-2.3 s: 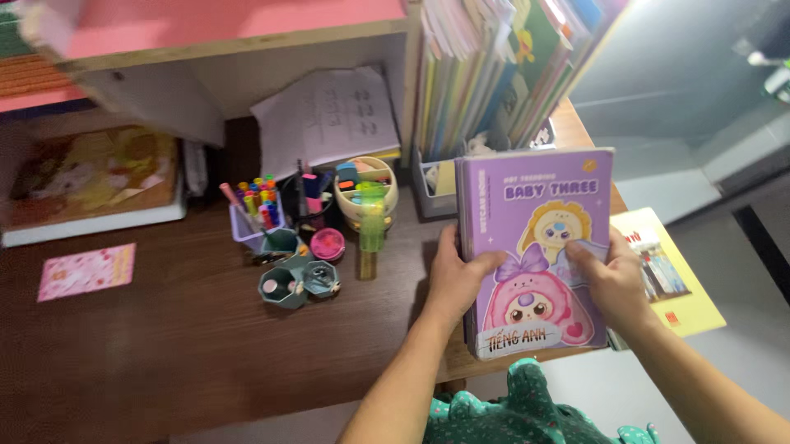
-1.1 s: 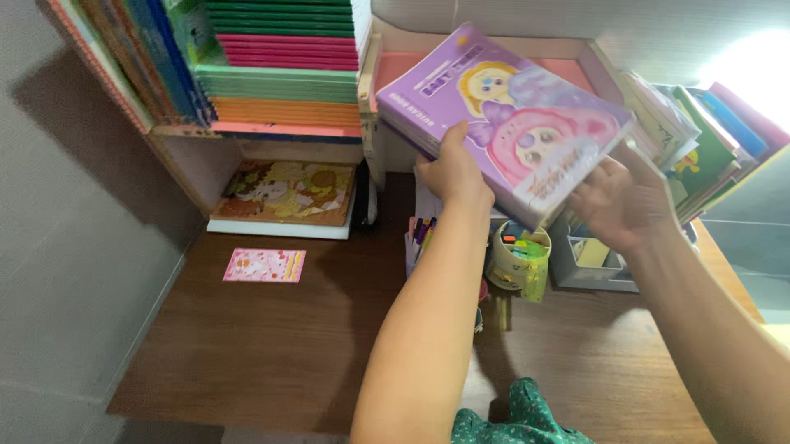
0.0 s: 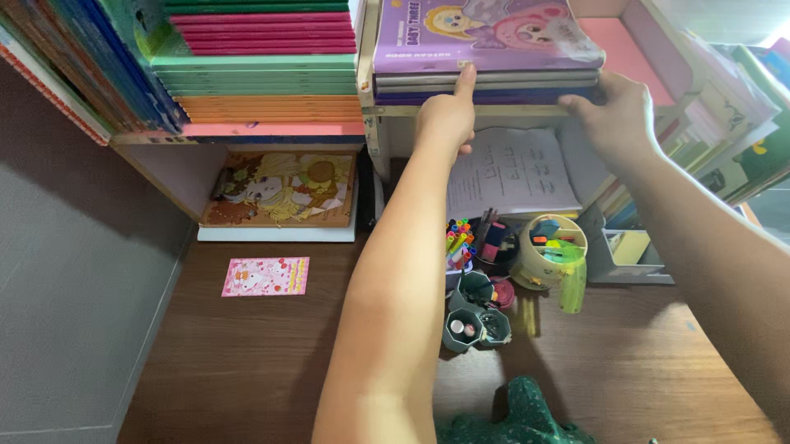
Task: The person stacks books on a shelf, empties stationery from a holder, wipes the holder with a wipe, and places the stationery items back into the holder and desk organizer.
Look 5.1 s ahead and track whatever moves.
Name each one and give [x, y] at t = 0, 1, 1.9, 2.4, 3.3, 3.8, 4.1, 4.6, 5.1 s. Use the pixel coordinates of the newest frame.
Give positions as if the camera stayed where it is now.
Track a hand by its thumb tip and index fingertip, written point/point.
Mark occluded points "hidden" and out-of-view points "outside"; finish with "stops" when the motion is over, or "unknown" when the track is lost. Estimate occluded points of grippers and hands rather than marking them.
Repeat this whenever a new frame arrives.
stack of books with purple cartoon cover: [488, 47] [475, 57] stops
stack of books with yellow cover: outside outside outside outside outside outside outside outside [786, 216]
left hand: [471, 63]/[470, 122] [665, 182]/[605, 158] outside/[779, 298] outside/[756, 298] outside/[752, 349] outside/[746, 365] outside/[764, 358] outside [680, 218]/[639, 211]
right hand: [565, 103]/[572, 81] [661, 187]/[712, 142] outside outside outside outside outside outside outside

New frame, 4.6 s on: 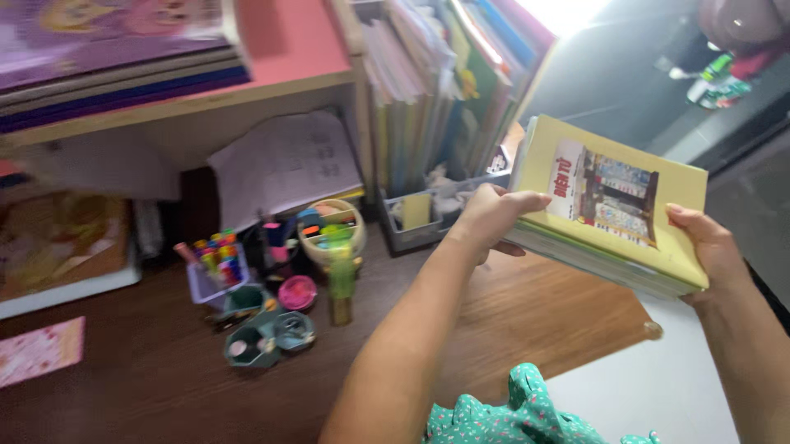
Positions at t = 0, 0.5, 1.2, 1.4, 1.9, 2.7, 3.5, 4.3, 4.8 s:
stack of books with yellow cover: [611, 203] [415, 157] [138, 25] [125, 10] [128, 11] [119, 32] stops
round cream pen holder: [331, 234] [331, 234] [331, 234] [331, 234] [331, 234] [331, 234] [342, 223] [354, 250] [466, 269]
translucent green and yellow rulers: [339, 265] [339, 265] [339, 265] [339, 265] [339, 265] [339, 265] [339, 265] [381, 268] [500, 304]
blue ruler: [310, 222] [310, 222] [310, 222] [310, 222] [310, 222] [310, 222] [310, 222] [331, 243] [452, 259]
left hand: [550, 196]/[541, 212] [319, 186]/[321, 181] outside/[58, 66] outside/[42, 46] [116, 73]/outside [187, 86]/[90, 4] [340, 251]/[340, 246] [371, 279]/[362, 263] [477, 303]/[472, 288]
right hand: [677, 209]/[649, 207] [515, 145]/[492, 138] outside [180, 12]/outside [213, 40]/[212, 1] [261, 100]/[270, 21] [398, 261]/[397, 242] [443, 274]/[438, 257] [517, 309]/[489, 288]

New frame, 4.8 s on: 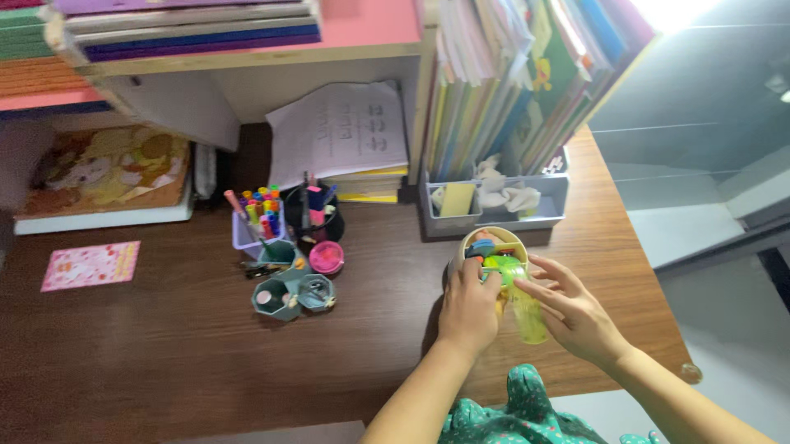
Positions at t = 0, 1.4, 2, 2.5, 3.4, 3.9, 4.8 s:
round cream pen holder: [494, 261] [542, 258] [545, 258] [540, 254] [542, 260] [542, 259] [550, 262]
translucent green and yellow rulers: [522, 300] [605, 240] [586, 233] stops
blue ruler: [481, 248] [538, 242] [540, 243] [541, 238] [687, 264] [605, 270] [600, 261]
left hand: [498, 297]/[496, 281] [568, 286]/[525, 214] [566, 287]/[528, 226] [559, 285]/[527, 222] [570, 284]/[525, 224] [572, 274]/[534, 222] [579, 281]/[535, 229]
right hand: [540, 310]/[514, 283] [612, 218]/[606, 221] [596, 225]/[609, 201] [535, 246]/[543, 235] [748, 228]/[715, 231] [616, 234]/[606, 236] [597, 226]/[599, 212]

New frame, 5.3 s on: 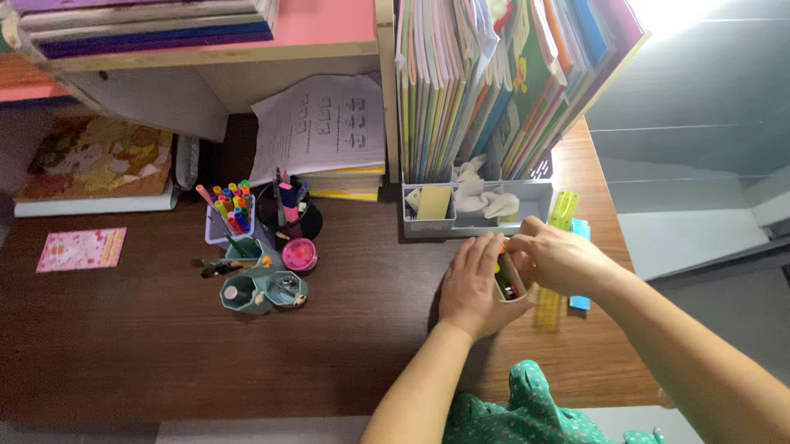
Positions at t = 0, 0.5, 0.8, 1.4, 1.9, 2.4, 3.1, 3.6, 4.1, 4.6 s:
peach pen: [506, 244] [543, 238] [540, 245] hidden hidden hidden [525, 262] stops
pale pink pen: hidden hidden hidden hidden [513, 244] [538, 252] [541, 249] [537, 239] hidden hidden
left hand: [533, 298]/[499, 232] [524, 309]/[491, 238] [523, 309]/[488, 239] [525, 310]/[497, 248] [528, 310]/[497, 244] [524, 308]/[490, 245] [508, 319]/[494, 242] [510, 313]/[494, 239] [512, 310]/[474, 231] [513, 309]/[477, 233]
right hand: [525, 268]/[507, 247] [573, 229]/[573, 208] [536, 257]/[539, 245] [528, 246]/[527, 232] [519, 272]/[506, 255] [552, 212]/[548, 209] [544, 222]/[545, 229] [527, 222]/[536, 211] [524, 224]/[530, 216] [494, 258]/[487, 240]

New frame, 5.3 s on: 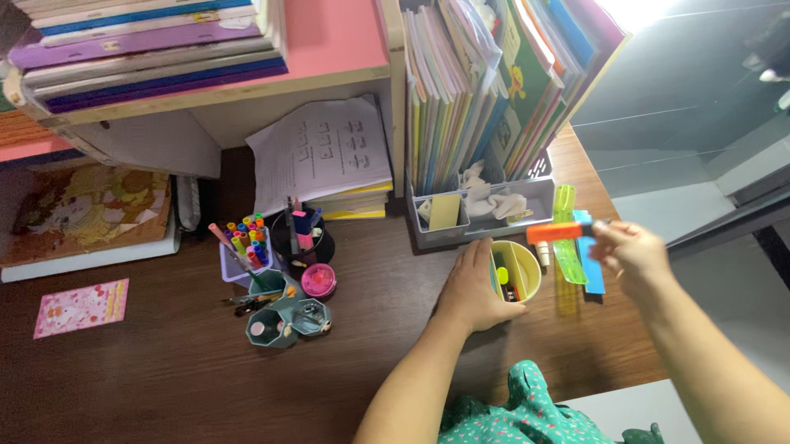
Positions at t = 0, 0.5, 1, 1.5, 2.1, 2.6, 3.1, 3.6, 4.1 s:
round cream pen holder: [512, 274] [500, 277] [496, 275] [497, 277] [490, 265] [486, 270] [473, 267] [465, 284] [464, 264]
orange highlighter: [562, 231] [530, 246] [517, 252] stops
yellow highlighter: [502, 275] [489, 281] [496, 278] [504, 243] [525, 245] [511, 241] stops
light blue pen: [494, 276] [481, 279] [481, 278] [481, 281] [473, 274] [470, 275] [457, 274] [451, 269] [464, 278]
red and black slim stationery case: [510, 294] [496, 298] [495, 297] [494, 296] [491, 286] [489, 289] hidden hidden hidden
left hand: [522, 310]/[485, 237] [511, 318]/[472, 241] [509, 315]/[473, 238] [503, 315]/[470, 239] [507, 304]/[461, 234] [501, 309]/[456, 237] [496, 301]/[437, 243] [488, 305]/[433, 245] [487, 303]/[436, 245]
right hand: [596, 225]/[597, 225] [550, 244]/[550, 241] [497, 287]/[489, 256] [520, 253]/[512, 224] [541, 241]/[539, 241] [531, 234]/[538, 212] [485, 285]/[477, 281] [453, 280]/[443, 261] [466, 286]/[465, 275]

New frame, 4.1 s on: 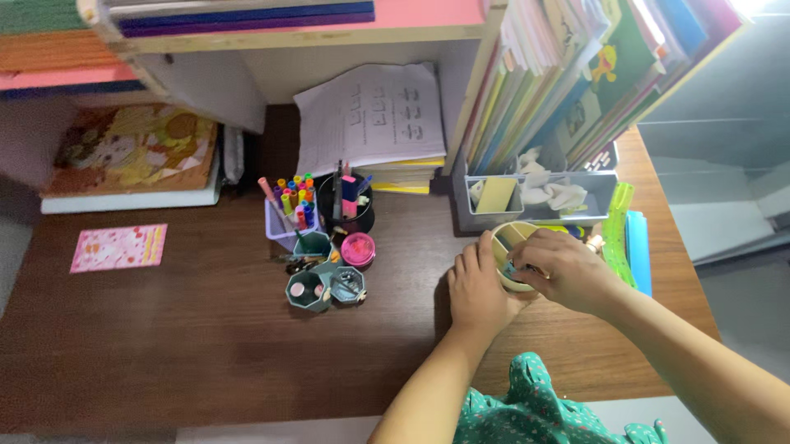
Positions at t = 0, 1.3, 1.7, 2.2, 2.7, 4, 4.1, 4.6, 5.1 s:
round cream pen holder: [515, 255] [529, 257] [524, 257] [521, 257] [520, 252] [521, 258] [521, 258] [535, 257] [543, 258]
light blue pen: [513, 269] [558, 259] [564, 264] stops
red and black slim stationery case: hidden hidden hidden hidden hidden [534, 267] [532, 266] [538, 244] [586, 231]
left hand: [534, 297]/[488, 232] [546, 277]/[523, 268] [523, 281]/[505, 267] [534, 285]/[513, 253] [541, 282]/[518, 245] [535, 300]/[513, 244] [538, 299]/[512, 240] [549, 297]/[502, 222] [573, 284]/[539, 215]
right hand: [517, 278]/[518, 266] [578, 246]/[577, 240] [558, 267]/[539, 250] [549, 274]/[531, 256] [553, 274]/[529, 253] [536, 268]/[517, 256] [537, 273]/[515, 261] [557, 258]/[531, 231] [614, 227]/[613, 227]

